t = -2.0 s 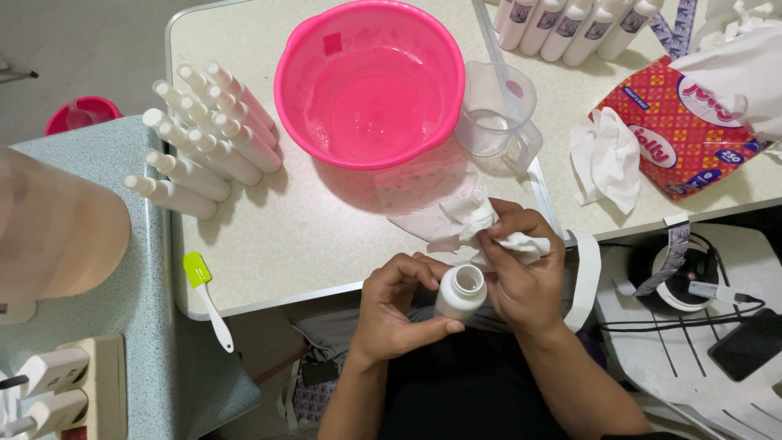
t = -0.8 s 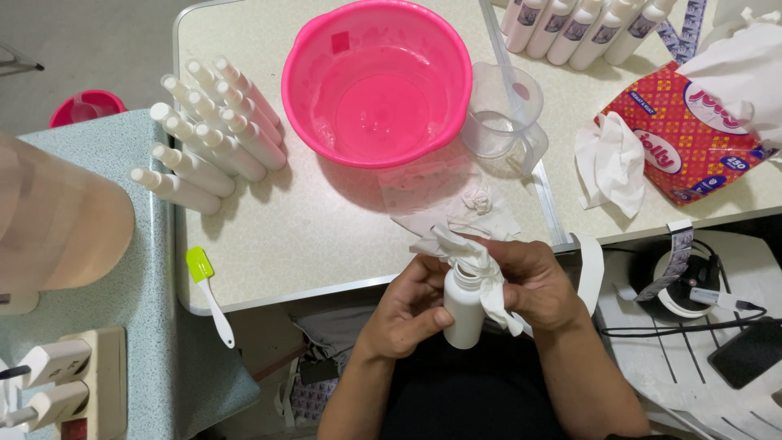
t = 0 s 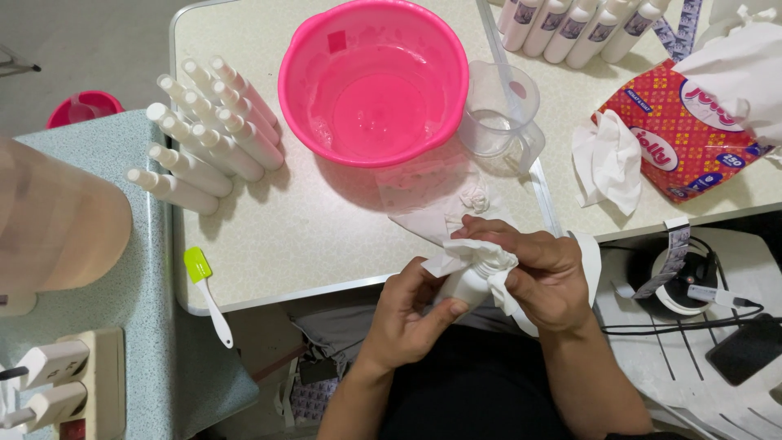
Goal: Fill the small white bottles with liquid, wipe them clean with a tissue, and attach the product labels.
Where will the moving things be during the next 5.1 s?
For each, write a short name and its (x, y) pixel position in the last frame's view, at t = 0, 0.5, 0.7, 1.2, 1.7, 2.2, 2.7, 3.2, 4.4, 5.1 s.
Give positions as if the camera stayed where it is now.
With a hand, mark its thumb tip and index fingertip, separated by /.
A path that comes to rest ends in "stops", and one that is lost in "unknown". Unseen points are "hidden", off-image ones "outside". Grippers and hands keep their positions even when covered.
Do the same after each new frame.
small white uncapped bottle: (466, 287) (483, 314) (480, 316) (469, 277) (473, 318) (454, 273) (457, 259) (442, 265) (462, 291) (461, 290)
crumpled white tissue: (486, 264) (500, 286) (500, 286) (484, 256) (485, 303) (466, 251) (491, 234) (519, 217) (490, 243) (500, 242)
left hand: (462, 303)/(458, 269) (471, 334)/(490, 281) (476, 333)/(495, 347) (485, 296)/(467, 249) (476, 344)/(494, 335) (468, 288)/(448, 249) (475, 273)/(446, 237) (468, 289)/(451, 233) (457, 309)/(476, 288) (456, 312)/(471, 287)
right hand: (507, 279)/(489, 240) (525, 289)/(500, 257) (526, 288)/(498, 259) (502, 267)/(483, 234) (514, 305)/(492, 285) (475, 265)/(475, 230) (506, 237)/(505, 212) (537, 220)/(522, 185) (512, 256)/(507, 266) (514, 247)/(493, 257)

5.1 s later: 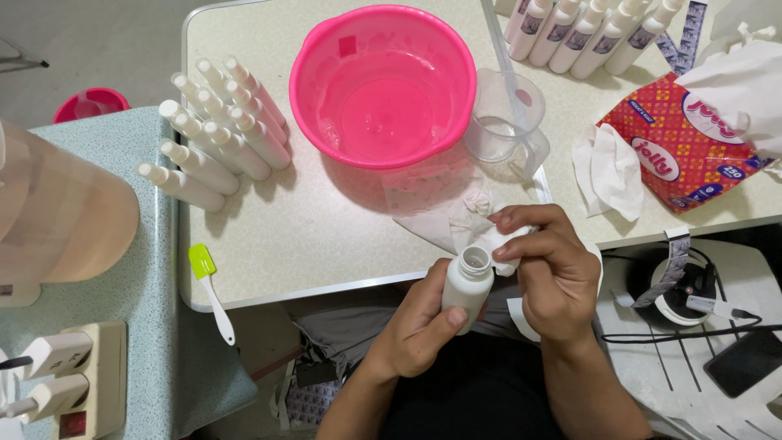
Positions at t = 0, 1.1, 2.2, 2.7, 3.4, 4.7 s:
small white uncapped bottle: (467, 288) (462, 298) (480, 286) (471, 268) (473, 270) (432, 268)
crumpled white tissue: (506, 243) (484, 269) (511, 251) (511, 240) (503, 242) (500, 222)
left hand: (463, 310)/(476, 287) (467, 331)/(482, 296) (478, 311)/(480, 262) (489, 295)/(454, 243) (495, 300)/(475, 252) (464, 294)/(463, 274)
right hand: (520, 249)/(499, 258) (501, 283)/(489, 251) (516, 268)/(499, 222) (508, 258)/(506, 214) (502, 260)/(493, 215) (517, 230)/(510, 200)

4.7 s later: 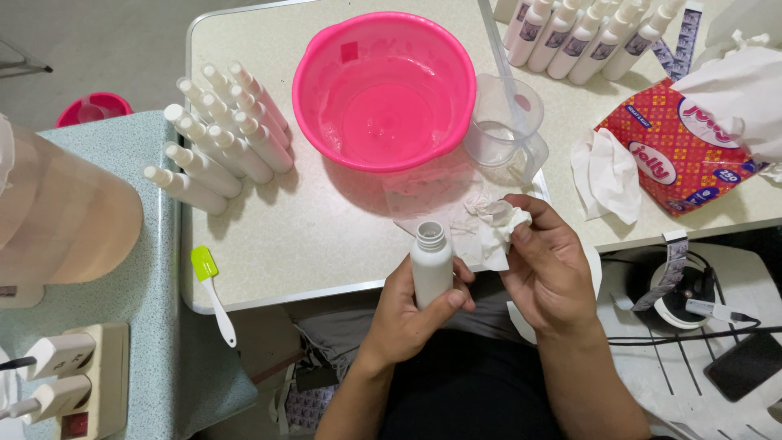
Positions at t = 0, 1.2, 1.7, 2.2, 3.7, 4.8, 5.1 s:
small white uncapped bottle: (433, 268) (458, 285) (462, 289) (462, 319) (498, 316) (471, 322) (467, 308)
crumpled white tissue: (500, 222) (492, 218) (491, 263) (493, 295) (533, 275) (499, 296) (493, 283)
left hand: (463, 292)/(463, 273) (445, 299)/(473, 285) (454, 305)/(476, 253) (442, 319)/(486, 326) (481, 338)/(515, 308) (485, 352)/(484, 347) (476, 328)/(481, 325)
right hand: (516, 230)/(509, 201) (518, 238)/(518, 225) (516, 272)/(503, 235) (513, 304)/(512, 284) (548, 280)/(515, 254) (504, 306)/(472, 275) (495, 288)/(467, 261)

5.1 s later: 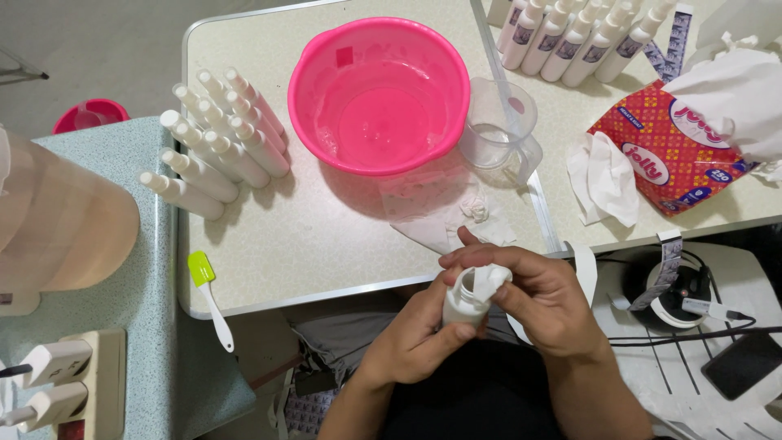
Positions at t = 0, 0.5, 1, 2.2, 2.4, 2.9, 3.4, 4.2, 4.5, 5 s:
small white uncapped bottle: (464, 307) (460, 289) (472, 304) (420, 273) (427, 279) (436, 281) (452, 282) (460, 286) (438, 266) (452, 273)
crumpled white tissue: (490, 281) (486, 272) (505, 287) (517, 218) (508, 216) (497, 233) (476, 237) (475, 254) (461, 255) (492, 236)
left hand: (474, 326)/(479, 324) (475, 312)/(465, 262) (473, 330)/(474, 275) (436, 292)/(422, 254) (438, 297)/(434, 257) (450, 302)/(442, 259) (469, 309)/(455, 259) (473, 312)/(463, 260) (467, 280)/(437, 241) (476, 298)/(433, 256)
right hand: (492, 287)/(464, 260) (486, 283)/(464, 247) (505, 297)/(480, 264) (537, 231)/(518, 208) (521, 229)/(512, 206) (505, 240)/(510, 223) (484, 251)/(488, 233) (491, 268)/(481, 249) (466, 279)/(472, 266) (504, 253)/(503, 228)

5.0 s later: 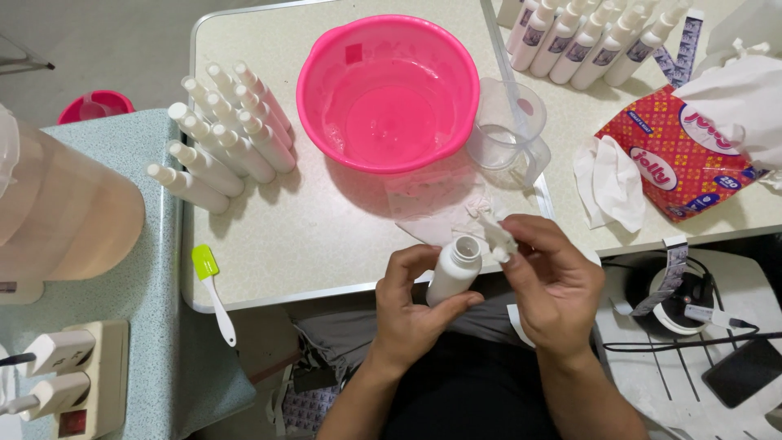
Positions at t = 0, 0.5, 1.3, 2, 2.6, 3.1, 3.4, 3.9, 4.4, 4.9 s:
small white uncapped bottle: (455, 273) (451, 275) (463, 284) (462, 295) (460, 331) (467, 331) (458, 299) (441, 273) (441, 290) (439, 295)
crumpled white tissue: (496, 236) (508, 252) (496, 263) (498, 268) (486, 299) (491, 304) (480, 272) (506, 238) (509, 231) (491, 265)
left hand: (479, 298)/(436, 255) (483, 293)/(442, 249) (469, 303)/(467, 248) (452, 304)/(467, 268) (440, 311)/(487, 327) (445, 324)/(494, 294) (465, 316)/(456, 273) (455, 292)/(429, 250) (424, 291)/(454, 264) (442, 315)/(446, 265)
right hand: (508, 253)/(507, 227) (524, 269)/(521, 241) (507, 277)/(499, 225) (519, 278)/(503, 262) (501, 306)/(479, 274) (505, 317)/(482, 286) (485, 292)/(480, 254) (514, 254)/(513, 216) (512, 247)/(509, 211) (499, 274)/(490, 251)

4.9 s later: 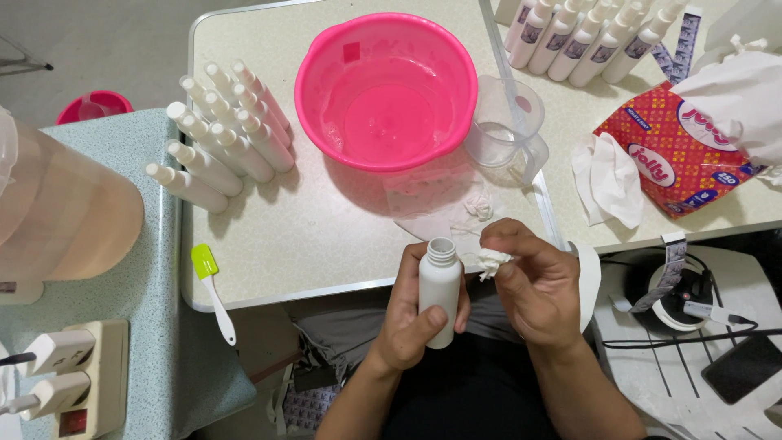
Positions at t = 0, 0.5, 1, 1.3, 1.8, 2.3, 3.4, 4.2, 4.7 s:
small white uncapped bottle: (440, 291) (448, 279) (442, 275) (445, 275) (442, 267) (449, 281) (454, 296) (463, 298) (468, 305)
crumpled white tissue: (492, 262) (481, 271) (483, 254) (483, 265) (479, 265) (484, 255) (492, 282) (496, 269) (492, 272)
left hand: (443, 311)/(447, 261) (461, 295)/(460, 247) (453, 293)/(447, 246) (473, 284)/(432, 254) (467, 278)/(433, 246) (450, 297)/(458, 239) (444, 305)/(466, 268) (464, 315)/(476, 279) (474, 331)/(461, 282)
right hand: (501, 270)/(491, 247) (479, 273)/(483, 263) (487, 258)/(487, 242) (475, 269)/(488, 257) (471, 268)/(483, 259) (479, 259)/(486, 255) (494, 295)/(498, 271) (492, 281)/(501, 268) (498, 284)/(502, 271)

